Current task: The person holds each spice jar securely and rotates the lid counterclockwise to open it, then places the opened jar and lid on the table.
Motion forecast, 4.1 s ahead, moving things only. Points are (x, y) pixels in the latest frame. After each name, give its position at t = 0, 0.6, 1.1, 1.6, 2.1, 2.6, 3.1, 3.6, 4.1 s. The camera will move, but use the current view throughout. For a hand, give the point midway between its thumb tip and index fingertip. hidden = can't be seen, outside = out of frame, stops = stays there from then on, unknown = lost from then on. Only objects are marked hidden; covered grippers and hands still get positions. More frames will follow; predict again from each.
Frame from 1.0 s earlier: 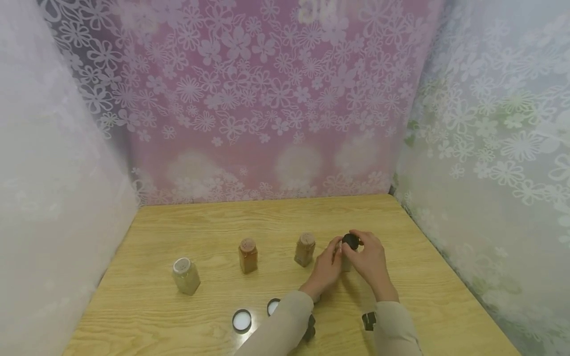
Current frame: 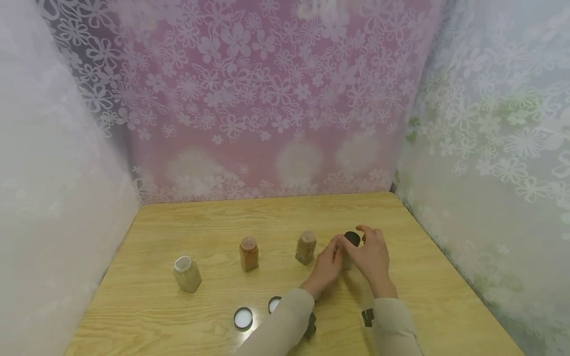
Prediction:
black jar lid with white liner: (353, 237) (353, 238) (355, 238) (364, 246) (375, 261) (375, 274) (371, 279) (372, 283) hidden
right hand: (353, 232) (353, 234) (356, 235) (365, 242) (375, 258) (378, 272) (376, 277) (375, 283) unknown

